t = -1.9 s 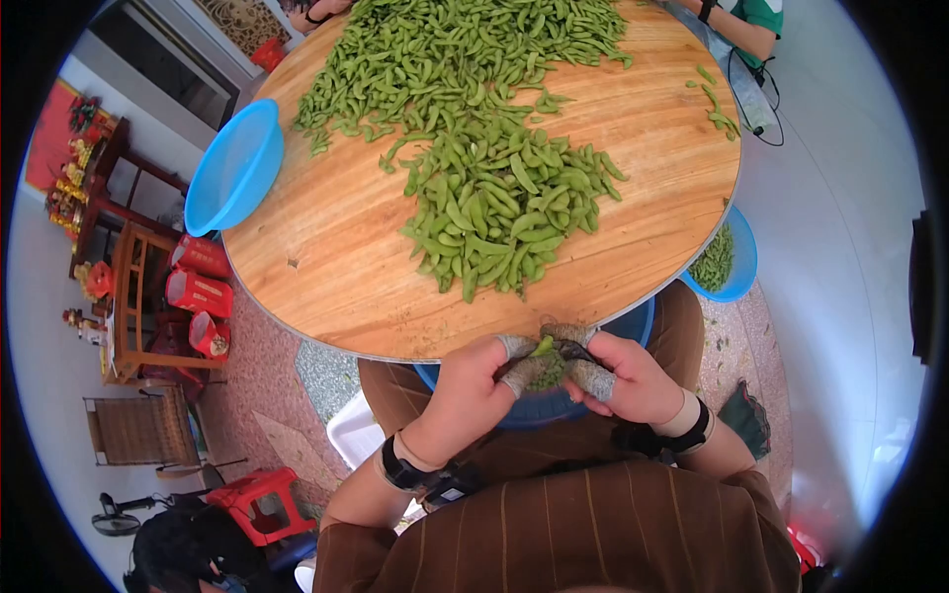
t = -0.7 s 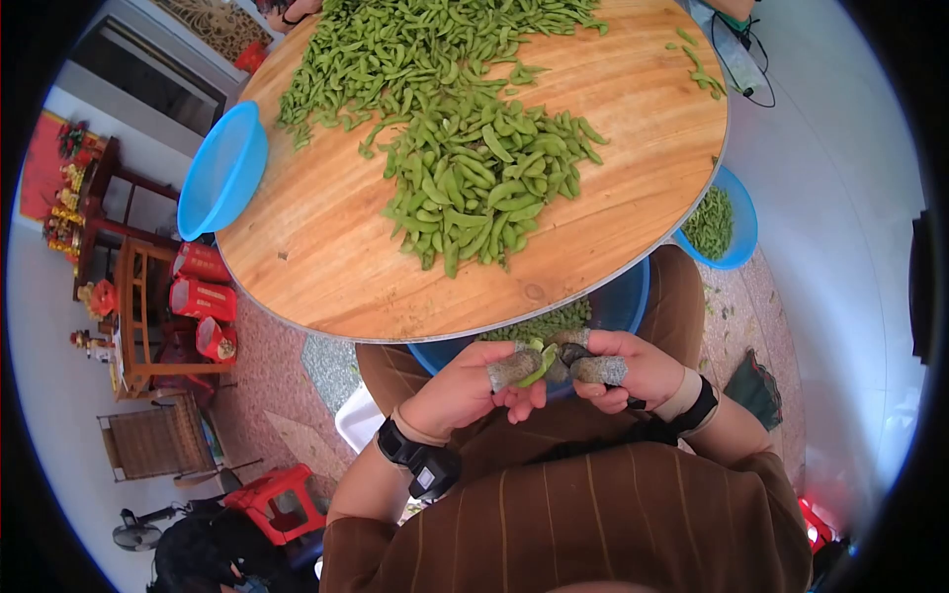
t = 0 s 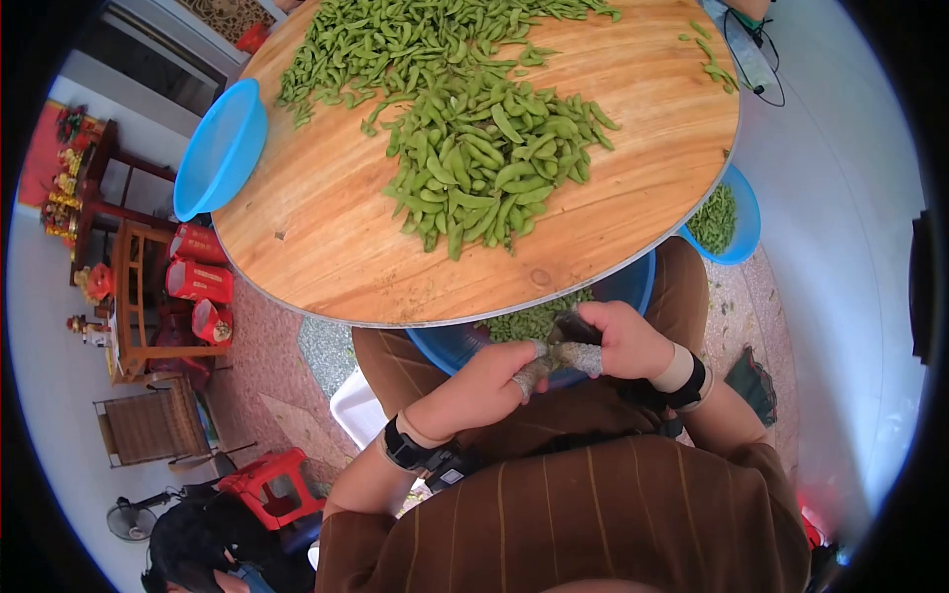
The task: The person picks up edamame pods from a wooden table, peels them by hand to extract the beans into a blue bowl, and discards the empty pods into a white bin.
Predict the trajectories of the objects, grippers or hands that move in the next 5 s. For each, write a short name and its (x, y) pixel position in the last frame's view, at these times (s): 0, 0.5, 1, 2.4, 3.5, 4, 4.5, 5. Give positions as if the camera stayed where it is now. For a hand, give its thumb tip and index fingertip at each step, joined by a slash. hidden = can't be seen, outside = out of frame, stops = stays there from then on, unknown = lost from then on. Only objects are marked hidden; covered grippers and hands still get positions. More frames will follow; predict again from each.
small black peeling tool: (577, 328) (577, 311) (568, 315) (568, 330) (576, 336) (552, 322) (555, 323) (559, 331)
green edamame pod: (550, 356) (549, 328) (539, 335) (543, 359) hidden hidden hidden hidden
green edamame pod: hidden hidden hidden hidden hidden (526, 309) (527, 313) (533, 337)
left hand: (536, 371)/(543, 381) (527, 344)/(539, 301) (542, 354)/(549, 349) (538, 381)/(543, 378) (399, 244)/(400, 224) (511, 335)/(520, 319) (517, 345)/(526, 336) (517, 349)/(524, 341)
right hand: (562, 359)/(566, 342) (552, 338)/(547, 332) (548, 345)/(533, 332) (545, 362)/(544, 346) (560, 354)/(575, 343) (556, 351)/(549, 346) (560, 349)/(536, 336) (571, 345)/(543, 328)

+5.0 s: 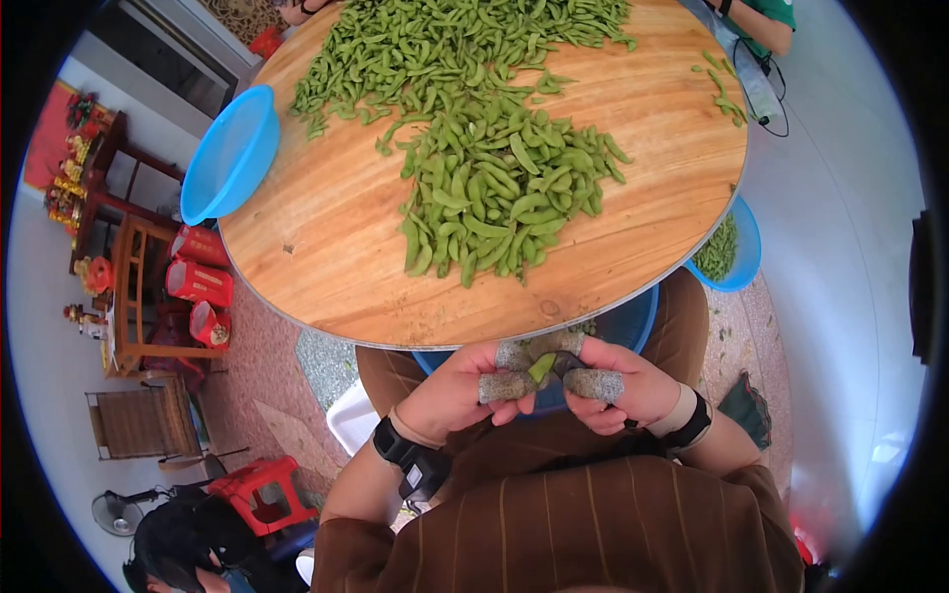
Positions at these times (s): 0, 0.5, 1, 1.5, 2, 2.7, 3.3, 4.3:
small black peeling tool: (568, 362) (566, 359) (567, 363) (550, 375) (539, 375) (572, 368) (579, 336) (564, 359)
green edamame pod: (541, 366) (541, 356) (539, 373) (529, 383) (505, 388) hidden hidden hidden
left hand: (525, 377)/(532, 370) (528, 374)/(528, 372) (512, 392)/(531, 382) (512, 396)/(521, 385) (482, 408)/(493, 390) (461, 304)/(453, 277) (538, 374)/(549, 354) (518, 375)/(518, 367)
right hand: (579, 376)/(552, 359) (566, 374)/(544, 358) (571, 384)/(574, 365) (551, 392)/(554, 370) (543, 391)/(541, 374) (566, 386)/(574, 368) (560, 358)/(557, 349) (561, 374)/(552, 377)

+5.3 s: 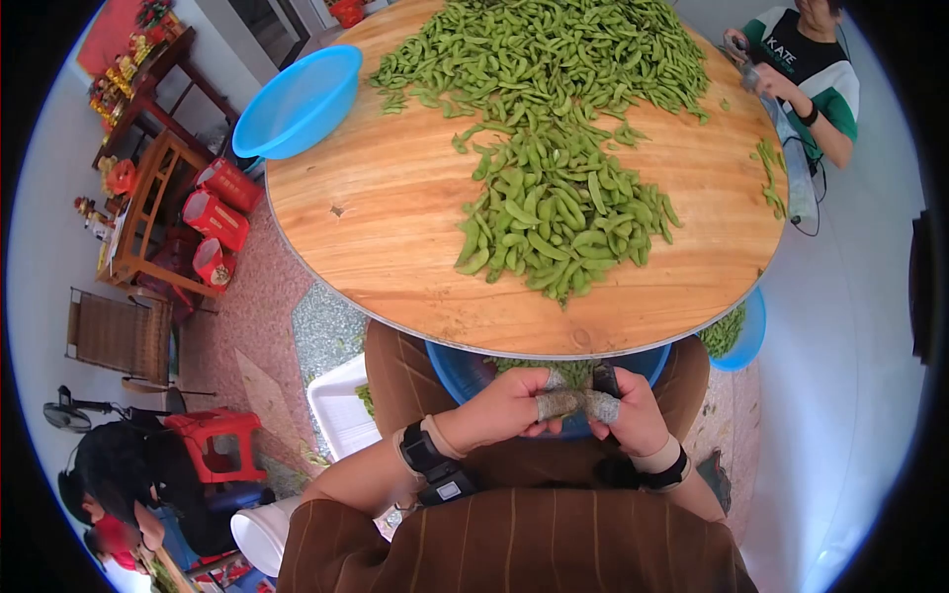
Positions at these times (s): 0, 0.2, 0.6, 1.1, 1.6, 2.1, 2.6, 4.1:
small black peeling tool: (605, 382) (601, 386) (580, 388) (603, 361) (570, 284) (583, 356) (594, 362) (590, 389)
green edamame pod: (580, 399) (575, 395) (553, 382) (486, 385) hidden hidden hidden hidden
green edamame pod: hidden hidden hidden hidden hidden (523, 315) (565, 345) (560, 381)
left hand: (572, 401)/(578, 403) (561, 395)/(572, 397) (548, 389)/(568, 386) (488, 395)/(499, 377) (426, 380)/(428, 360) (525, 333)/(543, 333) (539, 370)/(559, 357) (539, 399)/(562, 387)
right hand: (585, 396)/(581, 397) (579, 399)/(580, 394) (569, 399)/(586, 394) (581, 372)/(589, 352) (563, 297)/(562, 268) (560, 372)/(563, 337) (594, 394)/(575, 337) (579, 404)/(570, 371)

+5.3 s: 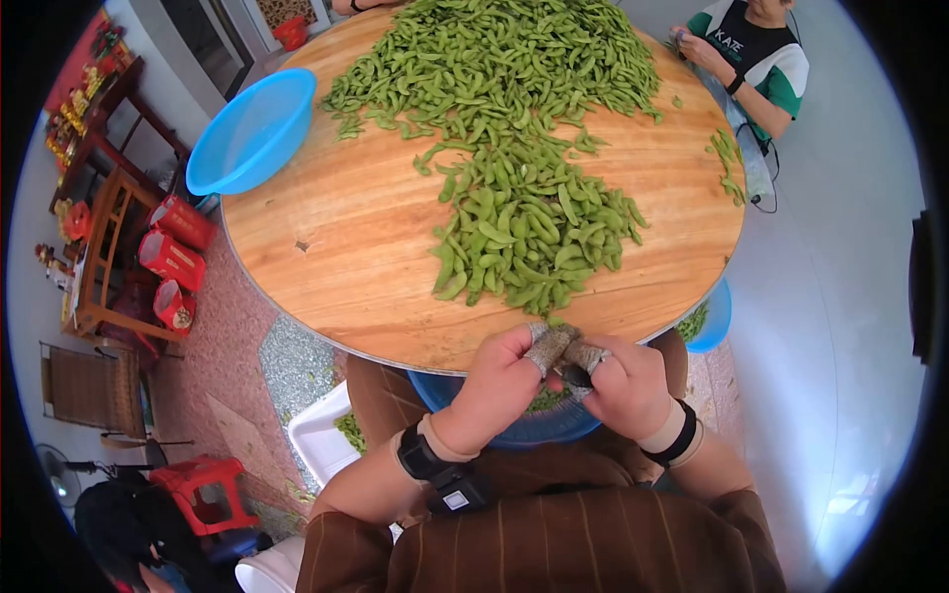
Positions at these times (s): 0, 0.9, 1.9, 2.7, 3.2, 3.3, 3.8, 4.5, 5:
small black peeling tool: (574, 375) hidden (551, 427) (585, 407) (614, 382) (607, 390) (589, 391) (598, 397) (603, 376)
green edamame pod: (556, 322) (561, 382) hidden hidden hidden hidden hidden hidden hidden
left hand: (564, 346)/(576, 344) (549, 380)/(568, 397) (437, 457)/(427, 449) (539, 309)/(549, 284) (549, 391)/(550, 376) (545, 398)/(550, 390) (532, 388)/(546, 383) (544, 391)/(570, 388) (565, 412)/(582, 406)
right hand: (586, 384)/(581, 356) (589, 401)/(574, 375) (566, 434)/(561, 421) (579, 420)/(582, 403) (592, 392)/(594, 365) (585, 400)/(587, 378) (586, 414)/(571, 399) (591, 415)/(572, 394) (586, 397)/(581, 395)

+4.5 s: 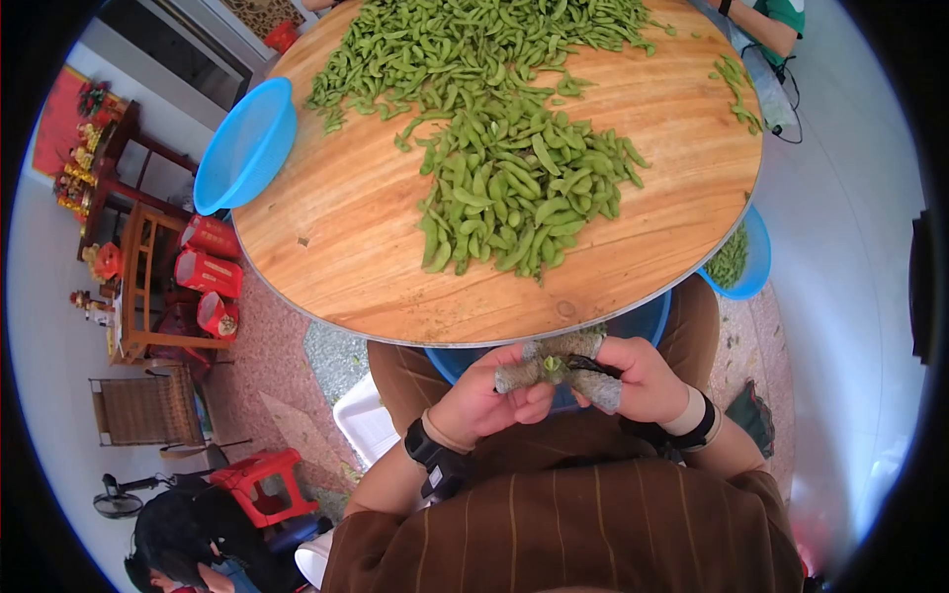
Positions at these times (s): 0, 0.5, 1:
small black peeling tool: (590, 365) (598, 341) (602, 350)
left hand: (531, 360)/(561, 355) (556, 383)/(576, 375) (532, 362)/(552, 361)
right hand: (581, 385)/(561, 362) (578, 365)/(574, 362) (584, 376)/(570, 362)

